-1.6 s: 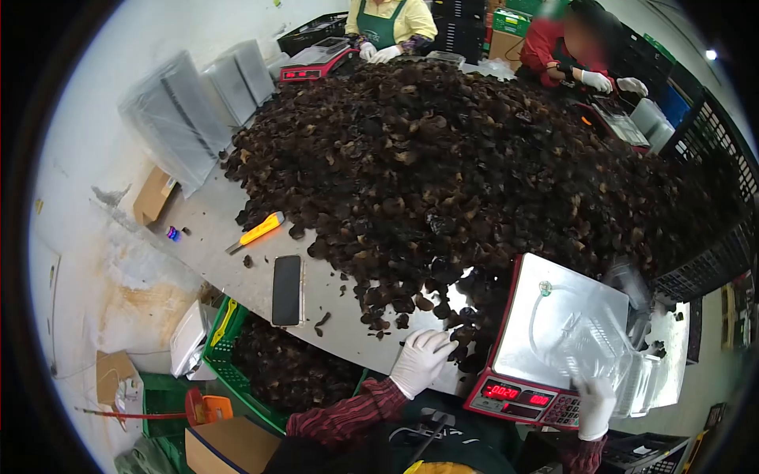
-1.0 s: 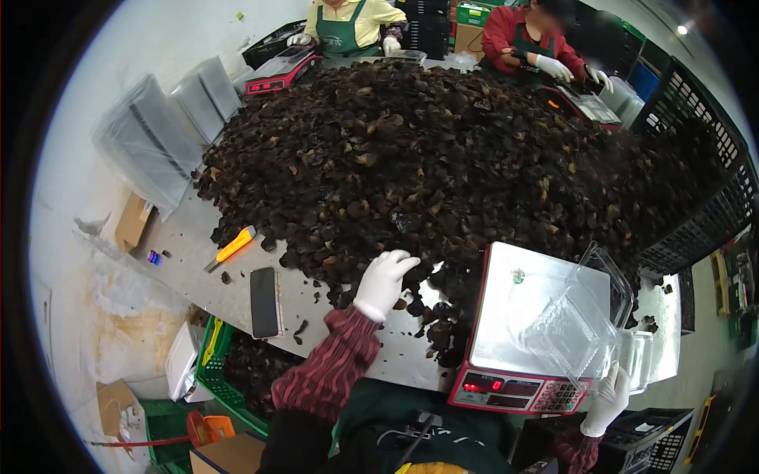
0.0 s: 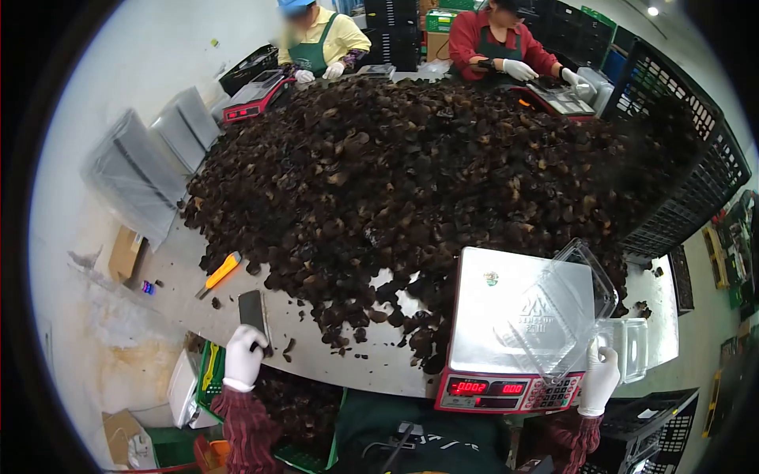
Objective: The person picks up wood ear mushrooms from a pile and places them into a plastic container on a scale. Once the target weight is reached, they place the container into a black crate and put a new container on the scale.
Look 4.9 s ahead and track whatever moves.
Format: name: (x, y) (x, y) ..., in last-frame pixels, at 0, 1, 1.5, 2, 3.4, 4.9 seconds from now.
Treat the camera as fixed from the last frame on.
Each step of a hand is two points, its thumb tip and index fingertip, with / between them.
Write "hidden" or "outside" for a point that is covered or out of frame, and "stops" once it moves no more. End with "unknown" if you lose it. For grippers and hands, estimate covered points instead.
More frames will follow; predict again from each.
clear plastic clamshell container: (560, 310) (542, 305) (535, 301) (533, 308) (556, 313) (541, 305)
left hand: (257, 349)/(261, 344) (402, 312)/(416, 287) (421, 311)/(421, 285) (374, 295)/(376, 273) (482, 423)/(505, 340) (408, 244)/(405, 241)
right hand: (591, 346)/(600, 351) (572, 332)/(571, 330) (568, 336)/(573, 333) (572, 336)/(572, 335) (484, 420)/(516, 341) (591, 344)/(584, 356)

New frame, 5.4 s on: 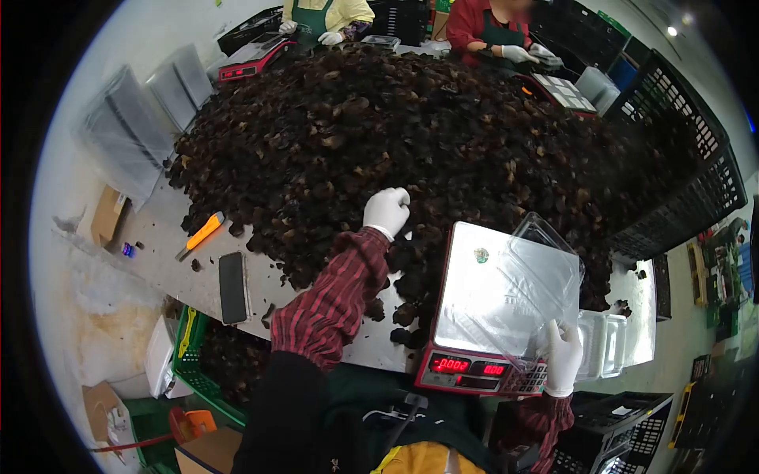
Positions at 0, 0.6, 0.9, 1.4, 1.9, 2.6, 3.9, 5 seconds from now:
clear plastic clamshell container: (525, 290) (509, 284) (511, 283) (510, 283) (505, 268) (506, 279) (508, 278) (501, 274)
handful of wood ear mushrooms: hidden hidden hidden (416, 279) (516, 325) (502, 303) (502, 303) hidden
handful of wood ear mushrooms: hidden hidden hidden hidden hidden (331, 266) (362, 280) (488, 304)
left hand: (403, 205)/(405, 200) (270, 318)/(263, 299) (377, 313)/(381, 292) (414, 287)/(421, 273) (509, 318)/(526, 297) (325, 237)/(330, 229) (352, 271)/(364, 263) (289, 269)/(290, 264)
right hand: (553, 322)/(555, 323) (557, 313)/(554, 314) (554, 325)/(552, 325) (542, 323)/(544, 322) (538, 318)/(537, 317) (552, 319)/(549, 319) (544, 324)/(545, 322) (544, 320)/(544, 318)

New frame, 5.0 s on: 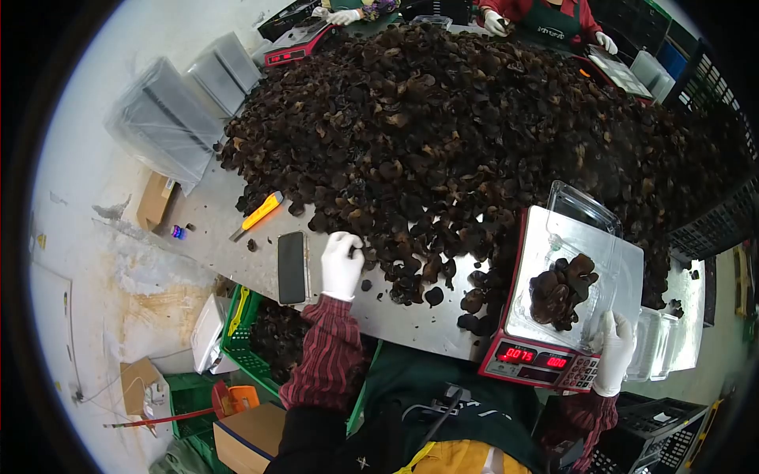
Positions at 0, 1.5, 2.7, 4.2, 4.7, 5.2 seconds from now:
handful of wood ear mushrooms: (409, 278) (581, 287) (559, 290) hidden hidden hidden
handful of wood ear mushrooms: hidden hidden hidden (559, 271) (565, 288) (565, 288)
left hand: (355, 249)/(356, 244) (583, 303)/(587, 279) (454, 296)/(455, 273) (597, 337)/(609, 308) (458, 259)/(464, 237) (384, 272)/(387, 267)

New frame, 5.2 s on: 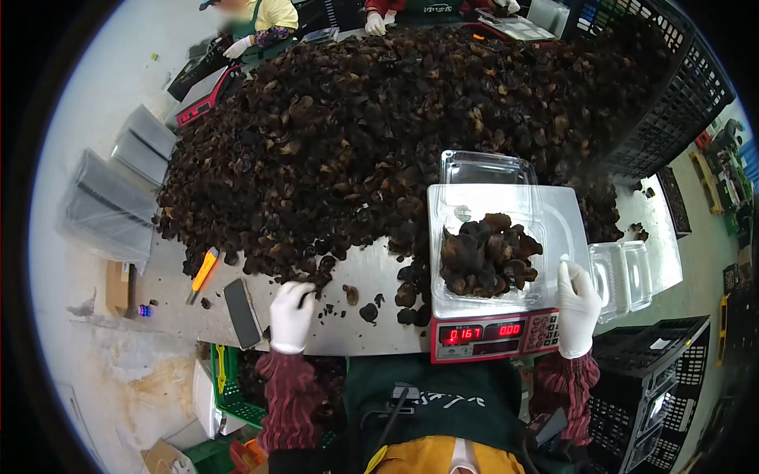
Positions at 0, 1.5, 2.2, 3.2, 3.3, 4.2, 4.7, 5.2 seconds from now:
clear plastic clamshell container: (489, 231) (488, 232) (485, 223) (488, 232) (491, 231) (494, 263) (701, 395) (690, 388)
left hand: (309, 294)/(310, 288) (378, 260)/(373, 245) (494, 269)/(504, 236) (465, 199)/(471, 186) (442, 180)/(442, 158) (419, 293)/(418, 269) (403, 267)/(401, 244) (377, 268)/(383, 261)
right hand: (561, 269)/(564, 262) (550, 275)/(548, 268) (542, 271)/(533, 273) (541, 287)/(540, 281) (540, 284)/(539, 277) (528, 298)/(526, 277) (688, 443)/(687, 438) (680, 372)/(681, 372)

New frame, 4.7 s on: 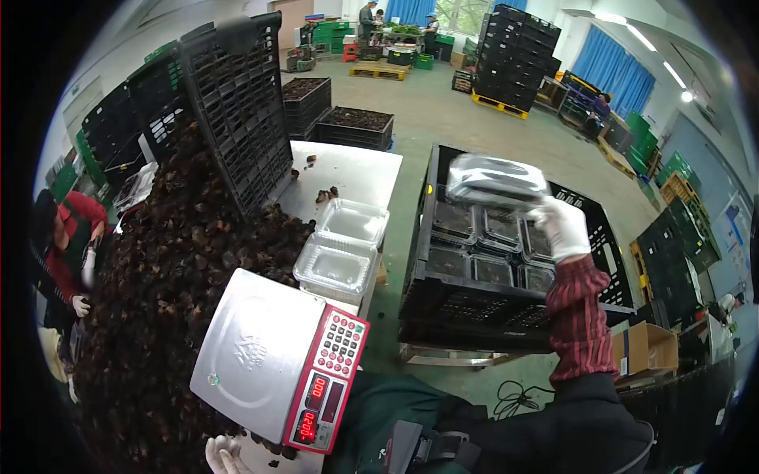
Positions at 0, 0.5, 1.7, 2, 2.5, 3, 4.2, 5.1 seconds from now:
clear plastic clamshell container: (496, 180) (445, 225) hidden hidden hidden hidden hidden hidden
clear plastic clamshell container: (343, 245) (343, 245) (336, 241) (337, 207) (255, 328) (259, 326) (246, 349) (244, 349)
handful of wood ear mushrooms: hidden hidden hidden hidden hidden (265, 454) (254, 379) (254, 379)
left hand: (223, 449)/(212, 438) (229, 459)/(226, 452) (266, 466)/(246, 456) outside (247, 448)/(222, 441) (268, 462)/(257, 456) (209, 416)/(204, 408) outside
right hand: (546, 201)/(538, 203) (415, 239)/(420, 234) (336, 266)/(344, 266) (335, 247)/(339, 244) (289, 326)/(281, 308) (289, 317)/(295, 311) (269, 328)/(274, 331) (263, 333)/(270, 333)

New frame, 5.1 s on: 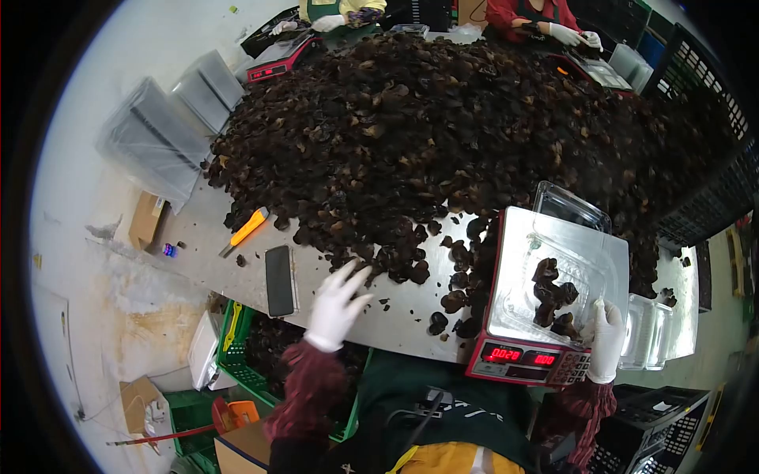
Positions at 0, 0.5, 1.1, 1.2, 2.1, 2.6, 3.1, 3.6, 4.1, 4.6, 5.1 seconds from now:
clear plastic clamshell container: (560, 267) (560, 265) (552, 261) (551, 261) (552, 263) (551, 262) (549, 263) (551, 264) (547, 261) (549, 252) (545, 258)
handful of wood ear mushrooms: (403, 261) (424, 246) (545, 289) (545, 289) (545, 289) (545, 289) (545, 289) (545, 289) (545, 289) hidden hidden
handful of wood ear mushrooms: hidden hidden hidden hidden hidden hidden hidden hidden (431, 264) (562, 286) (542, 286)
left hand: (370, 300)/(365, 270) (432, 248)/(430, 242) (429, 209)/(416, 184) (372, 201)/(353, 178) (413, 195)/(404, 170) (422, 320)/(428, 299) (431, 296)/(428, 282) (441, 300)/(443, 268) (440, 259)/(438, 250) (562, 311)/(576, 283) (439, 262)/(447, 243)
right hand: (601, 302)/(595, 304) (593, 306)/(589, 304) (591, 298)/(586, 296) (593, 299)/(588, 299) (590, 307)/(588, 306) (594, 304)/(590, 303) (597, 312)/(590, 312) (596, 312)/(589, 314) (585, 308)/(586, 304) (588, 304)/(583, 303) (597, 307)/(591, 309)

